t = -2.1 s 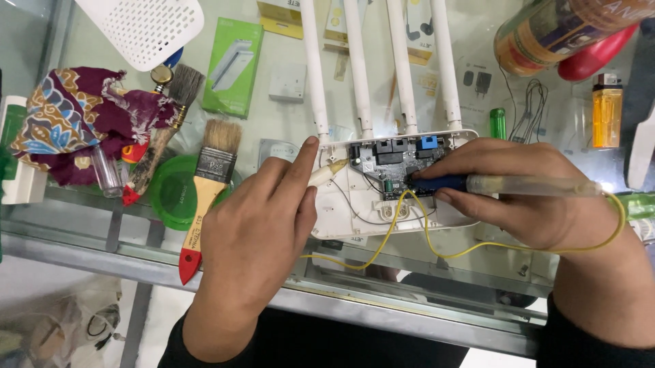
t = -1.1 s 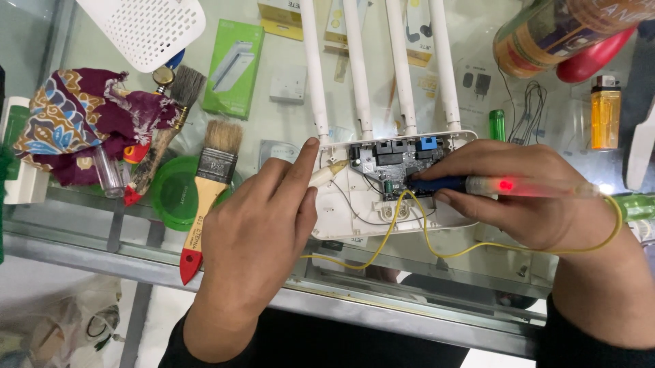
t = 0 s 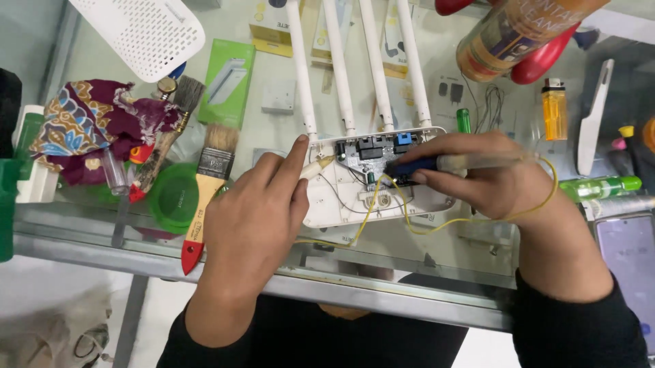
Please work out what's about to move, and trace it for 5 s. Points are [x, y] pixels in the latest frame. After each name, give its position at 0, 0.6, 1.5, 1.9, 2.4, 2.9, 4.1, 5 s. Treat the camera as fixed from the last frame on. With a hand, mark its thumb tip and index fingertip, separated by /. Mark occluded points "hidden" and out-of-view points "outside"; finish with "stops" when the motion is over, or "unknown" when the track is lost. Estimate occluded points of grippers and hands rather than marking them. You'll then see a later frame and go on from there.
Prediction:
blue and clear LED tester pen with yellow wire: [461, 163] [457, 141] [448, 152] [449, 153] [448, 152] [447, 152] [496, 160] [484, 172]
right hand: [422, 176]/[405, 159] [413, 168]/[402, 161] [407, 174]/[399, 170] [408, 174]/[401, 172] [408, 175]/[398, 168] [407, 174]/[398, 166] [450, 171]/[424, 142] [438, 178]/[413, 151]

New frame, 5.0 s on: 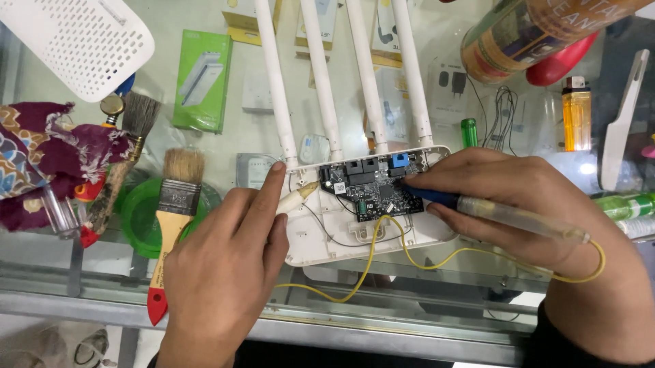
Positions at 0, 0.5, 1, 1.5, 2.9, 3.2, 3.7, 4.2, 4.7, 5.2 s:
blue and clear LED tester pen with yellow wire: [489, 211] [484, 215] [483, 216] [484, 213] [480, 158] [473, 148] [465, 150] [465, 151] [467, 152] [487, 163]
right hand: [436, 215]/[405, 182] [427, 221]/[402, 187] [426, 217]/[404, 186] [429, 215]/[406, 185] [413, 184]/[410, 167] [411, 176]/[406, 171] [405, 180]/[406, 171] [405, 180]/[407, 171] [407, 181]/[406, 172] [416, 191]/[414, 170]

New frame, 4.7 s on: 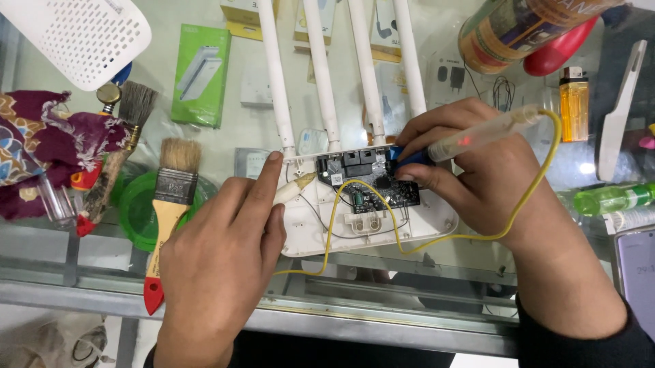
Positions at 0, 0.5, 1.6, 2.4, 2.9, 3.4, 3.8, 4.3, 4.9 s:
blue and clear LED tester pen with yellow wire: [463, 141] [483, 152] [493, 210] [493, 212] [493, 212] [488, 209] stops
right hand: [403, 171]/[402, 162] [412, 180]/[410, 159] [437, 227]/[412, 206] [435, 228]/[410, 199] [434, 228]/[409, 203] [431, 223]/[406, 199] stops

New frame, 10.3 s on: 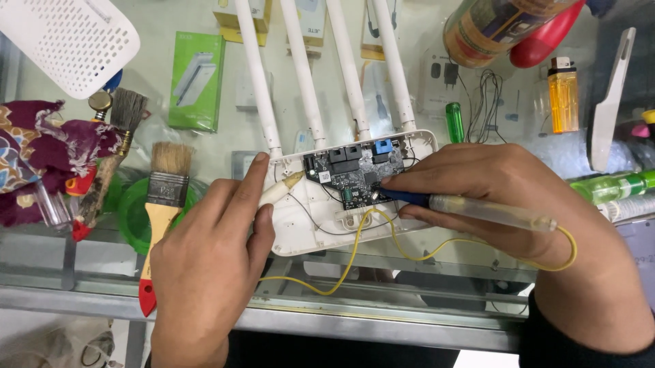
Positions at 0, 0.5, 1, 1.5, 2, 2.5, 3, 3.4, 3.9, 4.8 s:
right hand: [406, 219]/[382, 186] [405, 221]/[380, 186] [408, 220]/[381, 188] [406, 223]/[378, 185] [406, 222]/[382, 187] [406, 222]/[383, 189] [407, 231]/[379, 187] [409, 233]/[379, 189] [409, 233]/[382, 189] [402, 206]/[382, 170]

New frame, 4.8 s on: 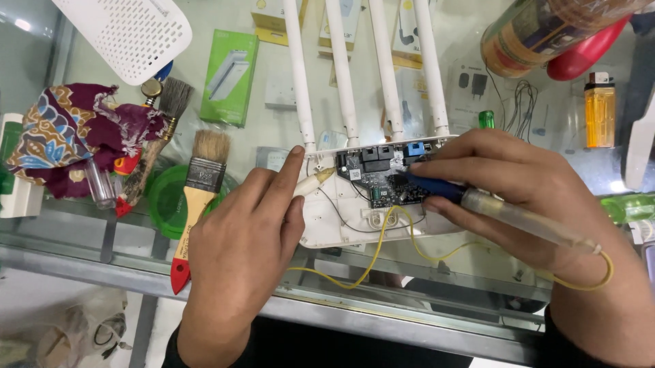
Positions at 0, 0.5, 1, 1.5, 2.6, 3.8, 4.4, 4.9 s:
blue and clear LED tester pen with yellow wire: [495, 209] [491, 201] [485, 194] [484, 196] [483, 196] [484, 197] [592, 177] [517, 186]
right hand: [431, 207]/[415, 170] [425, 216]/[410, 191] [424, 211]/[409, 183] [420, 211]/[407, 186] [421, 212]/[407, 185] [421, 210]/[407, 187] [493, 164]/[484, 139] [454, 187]/[447, 162]

